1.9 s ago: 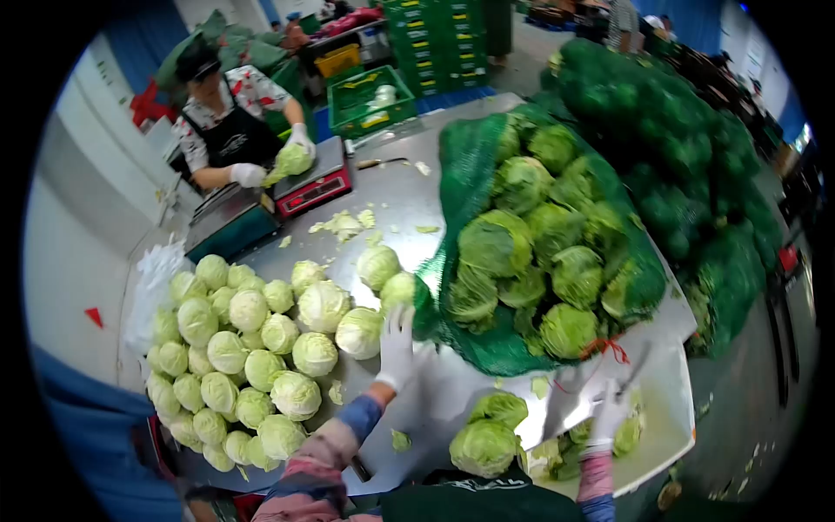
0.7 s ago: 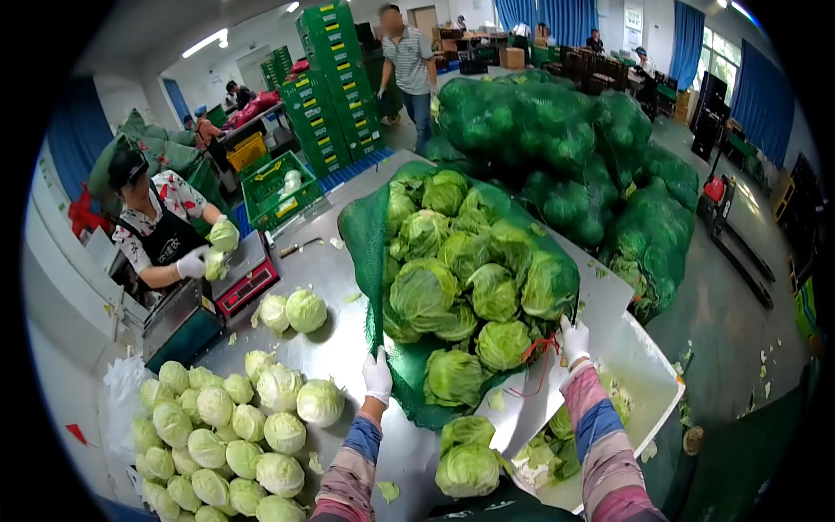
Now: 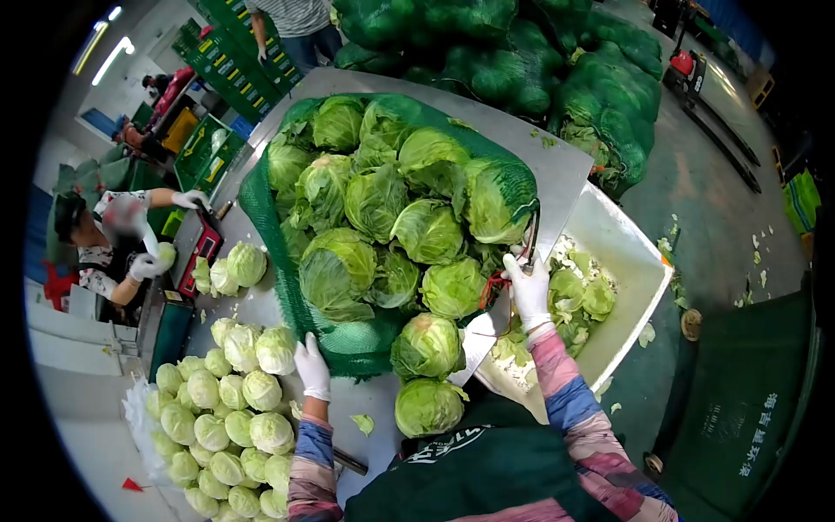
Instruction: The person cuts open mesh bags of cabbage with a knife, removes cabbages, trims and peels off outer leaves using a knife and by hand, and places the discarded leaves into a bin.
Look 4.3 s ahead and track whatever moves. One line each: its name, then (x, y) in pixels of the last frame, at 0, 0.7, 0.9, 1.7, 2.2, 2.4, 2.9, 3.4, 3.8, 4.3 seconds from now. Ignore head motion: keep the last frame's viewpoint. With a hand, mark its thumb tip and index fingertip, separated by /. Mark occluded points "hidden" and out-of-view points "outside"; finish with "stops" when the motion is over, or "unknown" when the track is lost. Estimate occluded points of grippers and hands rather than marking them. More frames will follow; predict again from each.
curved knife with wooden handle: (532, 241) (557, 228) (490, 316) (429, 353) (511, 337) (506, 318) (499, 304) (442, 323) (408, 401) (536, 353)
open green mesh bag of cabbages: (385, 228) (384, 231) (374, 242) (371, 273) (375, 275) (380, 275) (372, 255) (362, 264) stops
large green cabbage: (428, 407) (428, 407) (428, 407) (428, 407) (407, 416) (399, 419) (379, 426) (363, 432) (377, 437) (488, 361)
left hand: (313, 336)/(316, 338) (328, 366)/(335, 364) (315, 390)/(328, 388) (289, 431)/(297, 421) (396, 452)/(367, 426) (418, 452)/(371, 423) (378, 433)/(364, 409) (345, 441)/(337, 414) (382, 459)/(351, 424) (486, 398)/(464, 345)
right hand: (504, 258)/(513, 249) (530, 238)/(531, 239) (472, 318)/(491, 295) (422, 374)/(426, 371) (492, 364)/(517, 329) (473, 342)/(514, 302) (480, 317)/(482, 309) (421, 338)/(445, 312) (403, 427)/(417, 391) (511, 380)/(522, 357)

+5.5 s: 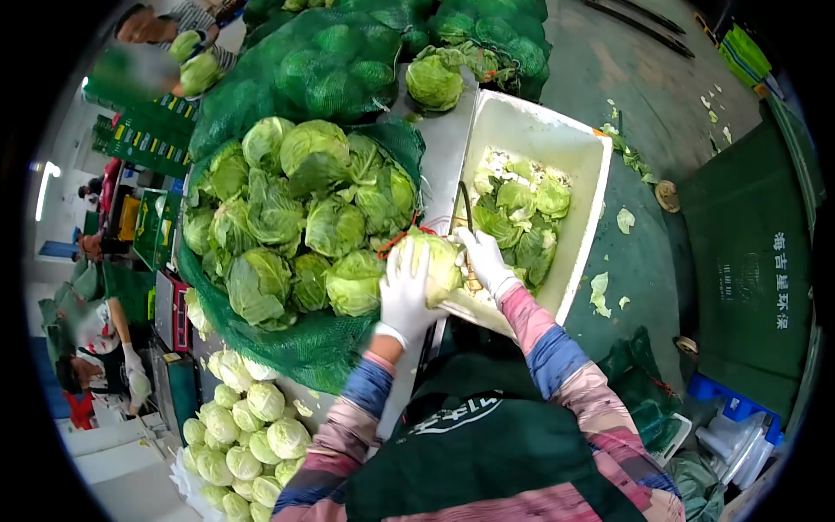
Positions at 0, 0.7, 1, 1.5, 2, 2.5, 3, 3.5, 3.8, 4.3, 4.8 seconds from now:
curved knife with wooden handle: (468, 219) (439, 236) (460, 224) (491, 206) (468, 213) (446, 248) (448, 248) (449, 247) (450, 247) (461, 250) (422, 264)
large green cabbage: (429, 269) (433, 247) (433, 249) (434, 265) (428, 272) (435, 262) (438, 260) (425, 275) (423, 273) (418, 295) (429, 290)
left hand: (445, 310)/(425, 247) (451, 276)/(411, 224) (452, 279)/(406, 231) (447, 297)/(405, 251) (446, 302)/(402, 260) (446, 294)/(422, 233) (449, 294)/(416, 240) (451, 300)/(390, 268) (448, 300)/(384, 267) (428, 290)/(394, 289) (457, 312)/(407, 274)
right hand: (461, 227)/(452, 237) (444, 247)/(451, 216) (446, 228)/(450, 216) (477, 225)/(498, 208) (465, 237)/(475, 229) (447, 257)/(466, 227) (444, 245)/(462, 231) (443, 263)/(467, 222) (446, 266)/(448, 246) (446, 274)/(454, 252) (427, 291)/(433, 244)

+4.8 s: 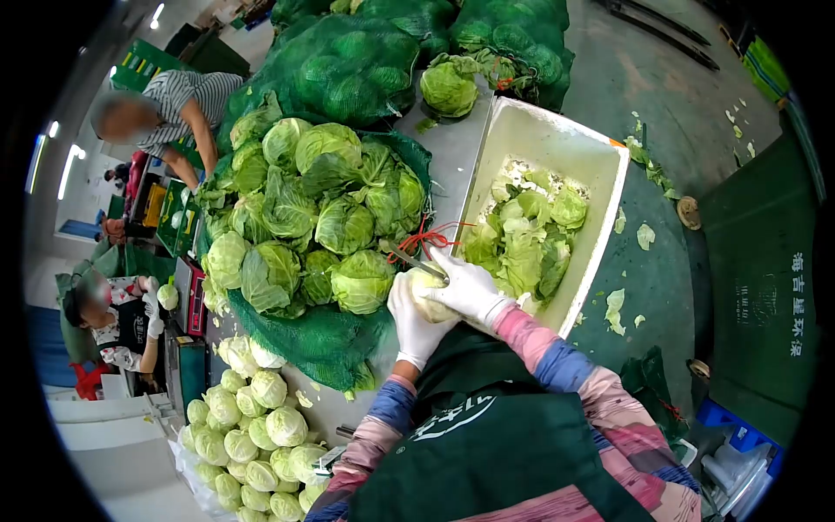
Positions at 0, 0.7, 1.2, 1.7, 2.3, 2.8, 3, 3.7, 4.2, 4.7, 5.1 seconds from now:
curved knife with wooden handle: (423, 266) (474, 254) (506, 247) (469, 279) (484, 288) (456, 380) (477, 256) (494, 243) (509, 274) (429, 339) (450, 289)
large green cabbage: (428, 292) (421, 311) (398, 317) (424, 306) (418, 311) (415, 301) (415, 301) (416, 307) (432, 330) (444, 317) (289, 374)
left hand: (455, 316)/(407, 274) (419, 313)/(388, 304) (332, 332)/(385, 297) (373, 306)/(405, 285) (397, 314)/(421, 283) (416, 316)/(427, 288) (445, 318)/(428, 285) (422, 318)/(430, 291) (389, 312)/(426, 298) (388, 316)/(421, 301) (268, 400)/(270, 372)
right hand: (426, 293)/(436, 247) (436, 325)/(441, 283) (500, 267)/(509, 244) (457, 319)/(463, 313) (467, 312)/(471, 268) (463, 426)/(438, 409) (455, 310)/(457, 280) (486, 292)/(484, 262) (498, 351)/(505, 346) (442, 354)/(432, 346) (453, 335)/(453, 311)

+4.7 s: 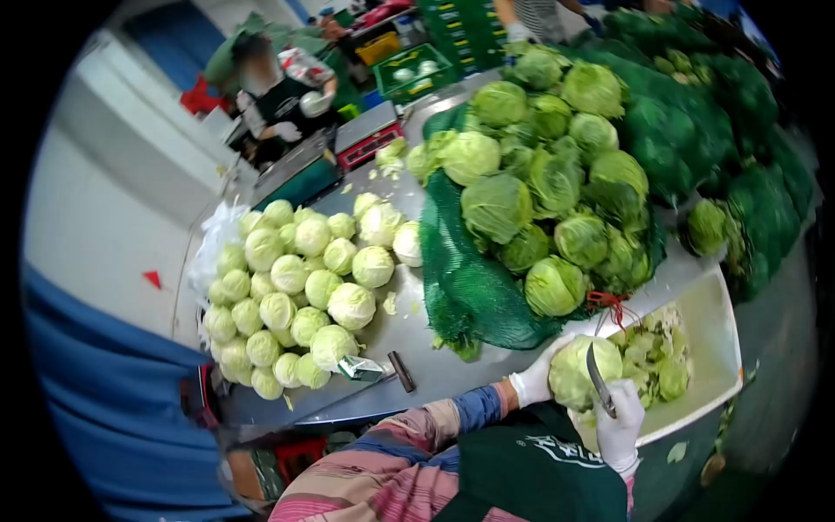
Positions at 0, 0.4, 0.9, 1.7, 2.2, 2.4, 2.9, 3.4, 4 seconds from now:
curved knife with wooden handle: (599, 384) (623, 363) (566, 371) (592, 314) (670, 333) (654, 345) (582, 366) (561, 350) (578, 339)
large green cabbage: (584, 372) (422, 283) (334, 257) stops
round green cabbage: (555, 286) (555, 286) (555, 286) (578, 321) (592, 338) (568, 336) (553, 353) (542, 338) (549, 351)
left hand: (568, 335)/(594, 349) (392, 284)/(421, 268) (464, 229)/(478, 228) (579, 347)/(577, 299) (587, 365)/(589, 312) (556, 364)/(559, 311) (555, 382)/(550, 326) (549, 359)/(536, 310) (551, 378)/(548, 325)
right hand: (591, 401)/(599, 391) (594, 392)/(604, 376) (564, 394)/(574, 377) (596, 337)/(601, 327) (652, 347)/(657, 351) (640, 359)/(646, 362) (581, 387)/(589, 379) (564, 373)/(568, 376) (572, 358)/(568, 352)

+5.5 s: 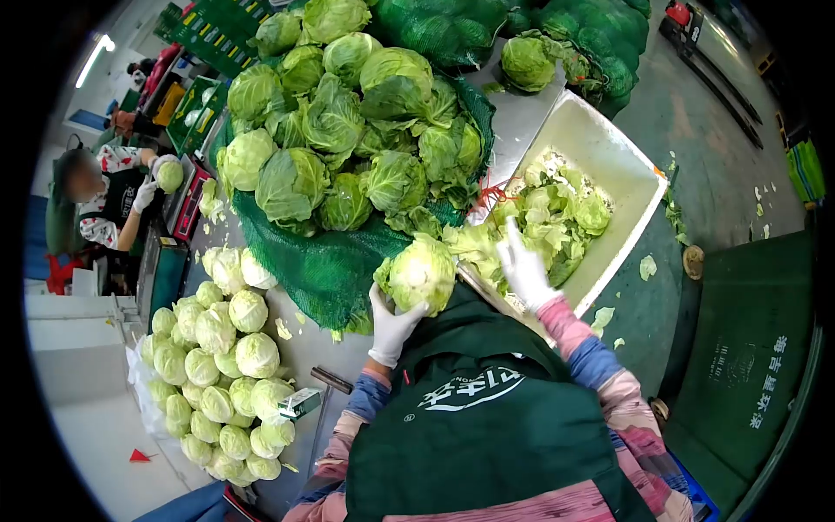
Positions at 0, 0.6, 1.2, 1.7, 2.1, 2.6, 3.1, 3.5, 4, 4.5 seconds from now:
curved knife with wooden handle: (508, 244) (467, 252) (423, 260) (505, 239) (447, 263) (483, 249) (439, 249) (438, 253) (437, 259) (436, 265)
round green cabbage: (421, 275) (423, 273) (418, 277) (417, 284) (416, 284) (422, 288) (427, 275) (440, 262) (435, 269) (438, 276)
left hand: (428, 302)/(383, 273) (439, 291)/(388, 261) (435, 296)/(389, 266) (429, 313)/(385, 283) (428, 310)/(384, 281) (435, 317)/(389, 284) (417, 302)/(391, 245) (452, 290)/(411, 240) (451, 297)/(402, 255) (460, 299)/(412, 252)
right hand: (484, 257)/(496, 226) (456, 270)/(463, 248) (437, 275)/(438, 241) (497, 247)/(506, 230) (425, 278)/(447, 265) (492, 271)/(500, 265) (443, 268)/(448, 253) (454, 277)/(470, 261) (475, 264)/(476, 247) (455, 283)/(455, 243)

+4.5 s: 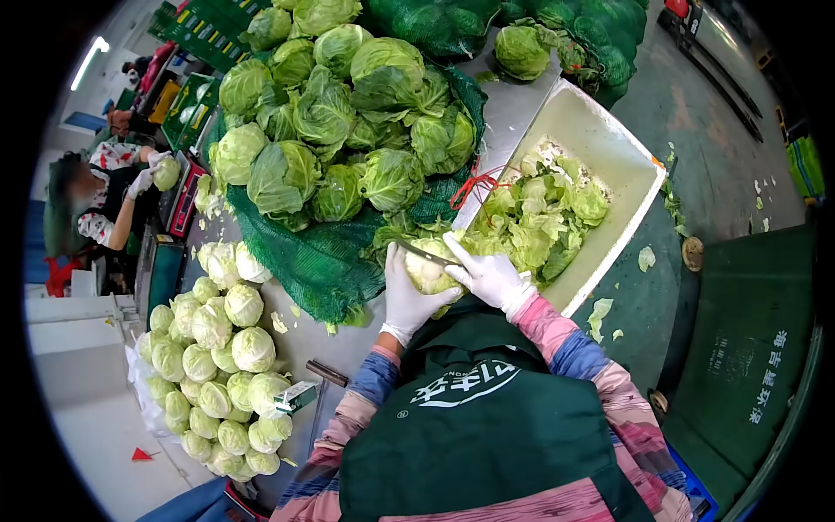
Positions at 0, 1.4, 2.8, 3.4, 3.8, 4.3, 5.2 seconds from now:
curved knife with wooden handle: (428, 256) (419, 279) (457, 220) (459, 246) (465, 226) (456, 248) (465, 220)
round green cabbage: (431, 266) (434, 282) (432, 248) (454, 242) (432, 243) (444, 245) (436, 271)
left hand: (453, 289)/(404, 243) (447, 313)/(400, 261) (437, 269)/(392, 215) (463, 263)/(428, 214) (447, 252)/(402, 224) (461, 269)/(425, 220) (449, 296)/(407, 253)
right hand: (448, 274)/(447, 233) (440, 281)/(428, 250) (457, 241)/(463, 234) (477, 270)/(488, 244) (470, 244)/(474, 240) (456, 256)/(475, 232) (467, 238)/(475, 234)

